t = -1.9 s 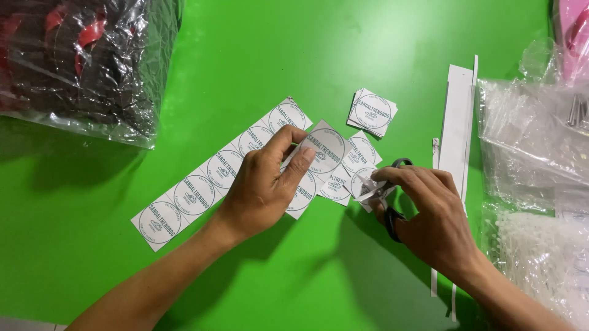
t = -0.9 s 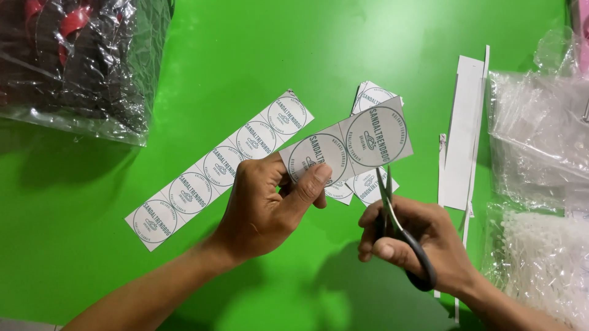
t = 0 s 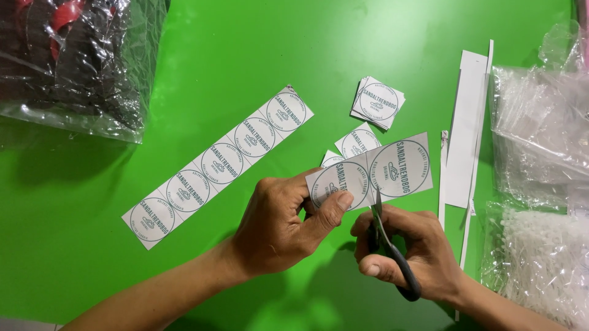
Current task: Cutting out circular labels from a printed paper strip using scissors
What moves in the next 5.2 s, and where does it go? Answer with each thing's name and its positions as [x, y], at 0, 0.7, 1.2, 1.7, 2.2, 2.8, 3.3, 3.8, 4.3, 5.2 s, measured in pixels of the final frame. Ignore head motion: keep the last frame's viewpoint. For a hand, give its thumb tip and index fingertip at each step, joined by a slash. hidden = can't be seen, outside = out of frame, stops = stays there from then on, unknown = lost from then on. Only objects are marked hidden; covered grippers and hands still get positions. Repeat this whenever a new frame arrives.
left hand: [344, 199]/[322, 216] [349, 201]/[330, 214] [349, 201]/[330, 214] [350, 202]/[332, 215] [350, 202]/[333, 215] [350, 201]/[329, 217] [349, 201]/[331, 216] stops
right hand: [361, 265]/[359, 245] [365, 267]/[360, 241] [364, 266]/[360, 241] [363, 267]/[361, 242] [364, 266]/[362, 242] [366, 263]/[366, 243] [365, 260]/[365, 243] [365, 261]/[365, 244] [365, 260]/[366, 243] [363, 256]/[370, 250]

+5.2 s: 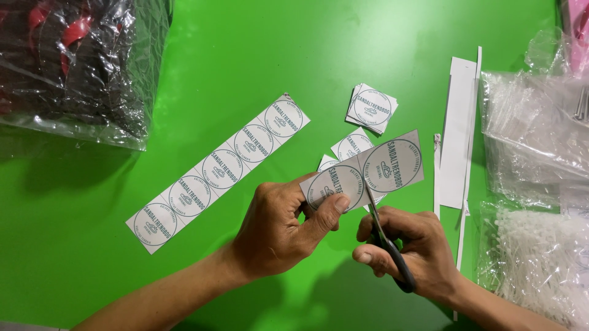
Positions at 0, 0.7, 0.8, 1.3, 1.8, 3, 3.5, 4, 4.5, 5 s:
short printed label strip: [363, 173] [361, 175] [359, 175] [349, 188] [351, 192] [351, 202] stops
left hand: [343, 201]/[330, 217] [346, 205]/[317, 226] [341, 207]/[330, 202] [341, 197]/[328, 207] [342, 199]/[331, 211] stops
right hand: [358, 254]/[366, 249] [355, 253]/[367, 254] [355, 256]/[365, 254] [351, 266]/[356, 251] [352, 264]/[356, 252] [351, 265]/[351, 251] [352, 263]/[353, 252] [350, 261]/[357, 256] [351, 264]/[352, 252] [351, 265]/[352, 253]

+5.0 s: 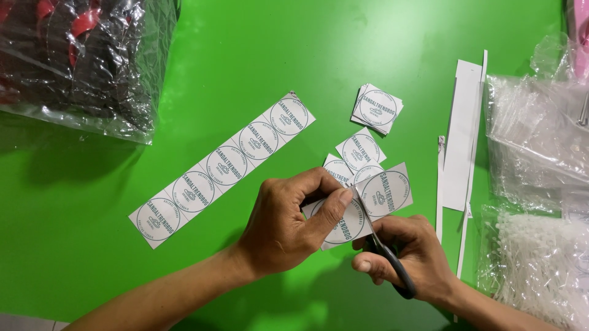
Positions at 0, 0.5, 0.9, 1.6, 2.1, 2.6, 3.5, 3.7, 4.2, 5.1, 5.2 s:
black-handled scissors: [377, 243] [378, 241] [378, 241] [378, 241] [379, 241] [376, 237] [405, 197] [408, 197] [350, 109] [376, 106] [393, 117]
short printed label strip: [357, 204] [358, 203] [358, 203] [356, 207] [355, 208] [341, 217] [355, 193] [348, 201] stops
long printed label strip: [224, 168] [224, 168] [224, 168] [224, 168] [224, 168] [224, 168] [221, 166] [220, 166] [221, 166] [236, 171] [256, 188]
left hand: [347, 196]/[337, 211] [347, 195]/[337, 210] [347, 195]/[338, 210] [349, 197]/[341, 211] [351, 198]/[342, 212] [349, 192]/[343, 205] [289, 146]/[265, 105] [282, 145]/[263, 113] [282, 145]/[259, 108] [299, 162]/[291, 160] [313, 178]/[303, 175]
right hand: [356, 264]/[356, 252] [355, 260]/[359, 255] [354, 260]/[361, 256] [356, 260]/[362, 256] [354, 257]/[359, 255] [352, 249]/[357, 252] [378, 199]/[390, 176] [382, 194]/[396, 172] [334, 119]/[334, 86] [348, 142]/[341, 118] [386, 155]/[360, 131]

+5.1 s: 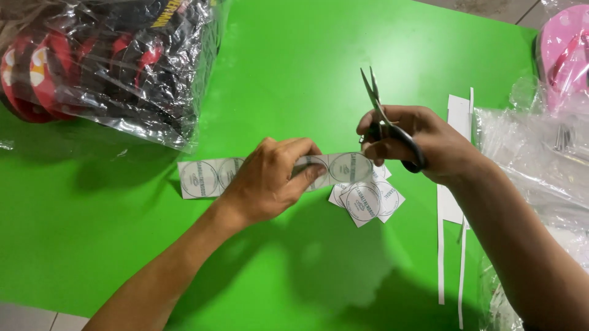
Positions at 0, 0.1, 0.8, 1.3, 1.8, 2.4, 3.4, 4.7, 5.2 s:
black-handled scissors: [387, 126] [402, 134] [432, 167] [391, 240] [383, 247] stops
long printed label strip: [276, 174] [297, 185] [329, 197] [323, 170] [340, 184] [346, 190] stops
left hand: [323, 171]/[316, 170] [335, 184]/[326, 182] [356, 197]/[338, 203] [334, 161]/[317, 178] [351, 181]/[337, 194] [358, 188]/[351, 197] stops
right hand: [364, 155]/[357, 136] [397, 163]/[374, 145] [405, 188]/[399, 168] [374, 259]/[359, 233] [366, 266]/[354, 239] [373, 266]/[355, 239] [374, 267]/[356, 241] [374, 266]/[359, 244] [373, 265]/[361, 246]

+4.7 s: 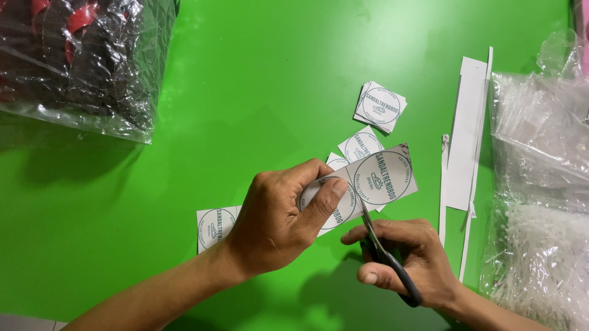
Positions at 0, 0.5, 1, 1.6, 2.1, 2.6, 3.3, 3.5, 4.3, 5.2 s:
long printed label strip: [319, 203] [319, 204] [319, 203] [320, 204] [319, 203] [319, 204] [320, 208] [321, 208] [320, 209] [321, 215]
left hand: [341, 185]/[333, 197] [341, 186]/[335, 198] [341, 186]/[336, 198] [342, 186]/[336, 198] [343, 185]/[336, 198] [344, 188]/[336, 198] [347, 193]/[331, 204] [348, 193]/[332, 206] [344, 190]/[335, 203] [349, 197]/[338, 208]
right hand: [360, 275]/[346, 242] [360, 273]/[349, 244] [358, 270]/[349, 246] [357, 270]/[350, 246] [356, 269]/[350, 247] [355, 269]/[351, 249] [356, 269]/[351, 249] stops

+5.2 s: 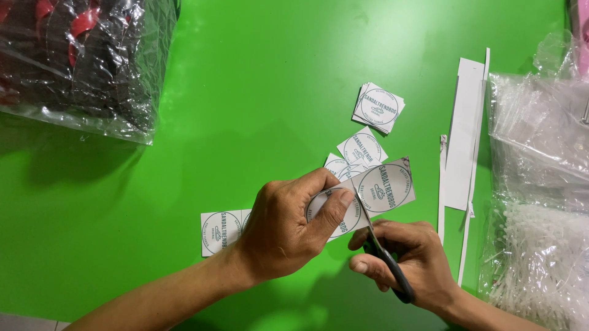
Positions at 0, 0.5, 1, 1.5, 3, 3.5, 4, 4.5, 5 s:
black-handled scissors: [376, 244] [374, 243] [376, 243] [377, 244] [379, 243] [379, 243] [379, 243] [377, 239] [397, 222]
long printed label strip: [319, 214] [316, 216] [315, 218] [316, 219] [315, 227] [316, 226] [315, 227] [286, 227] [284, 224]
right hand: [352, 265]/[352, 252] [351, 264]/[352, 253] [353, 265]/[348, 250] [353, 262]/[351, 252] [355, 262]/[361, 261] [353, 261]/[372, 270] [352, 259]/[372, 271] [349, 248]/[357, 257] [360, 236]/[362, 207]

